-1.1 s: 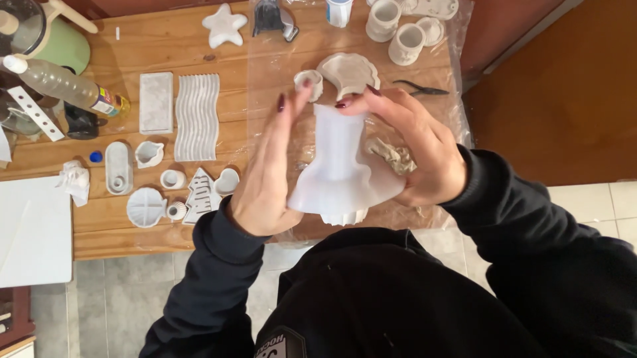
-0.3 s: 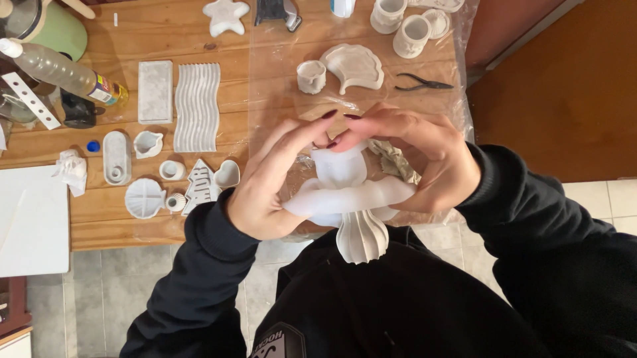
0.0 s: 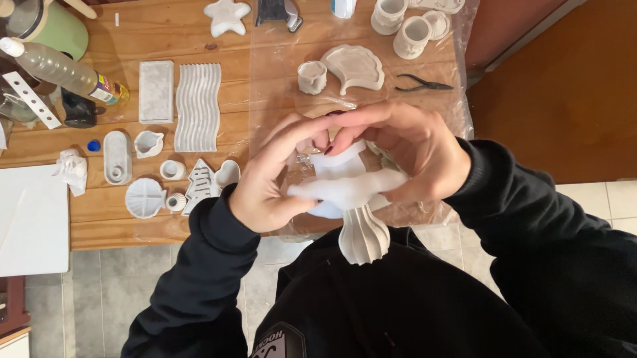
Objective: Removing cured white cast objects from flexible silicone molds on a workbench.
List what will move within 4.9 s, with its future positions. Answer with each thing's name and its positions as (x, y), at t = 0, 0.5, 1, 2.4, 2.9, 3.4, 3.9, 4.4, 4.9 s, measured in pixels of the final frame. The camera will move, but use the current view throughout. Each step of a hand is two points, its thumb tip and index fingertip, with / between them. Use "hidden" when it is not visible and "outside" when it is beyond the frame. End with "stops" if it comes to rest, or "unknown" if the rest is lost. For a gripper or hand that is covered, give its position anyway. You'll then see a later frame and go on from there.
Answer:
translucent silicone vase mold: (344, 181) (330, 177) (353, 153) (409, 174) (395, 173) (404, 176) (397, 175) (399, 176) (401, 183)
white ribbed cast vase: (363, 236) (359, 223) (371, 174) hidden hidden hidden hidden hidden (396, 159)
left hand: (324, 196)/(329, 125) (310, 200)/(317, 116) (350, 169)/(350, 129) (394, 168)/(393, 163) (377, 164)/(378, 169) (396, 157)/(386, 167) (403, 191)/(385, 166) (405, 189)/(390, 171) (396, 197)/(388, 189)
right hand: (378, 203)/(339, 123) (368, 189)/(321, 134) (385, 165)/(361, 143) (410, 186)/(411, 163) (406, 180)/(410, 160) (402, 179)/(410, 164) (411, 173)/(406, 167) (417, 169)/(414, 165) (417, 182)/(412, 168)

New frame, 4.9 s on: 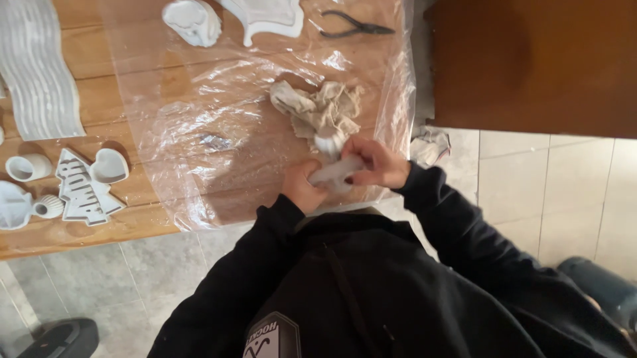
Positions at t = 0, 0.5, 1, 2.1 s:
left hand: (332, 187)/(323, 177) (332, 196)/(325, 192) (325, 194)/(316, 197) (323, 187)/(316, 193)
right hand: (351, 175)/(347, 155) (342, 194)/(346, 170) (338, 188)/(345, 179) (337, 184)/(340, 179)

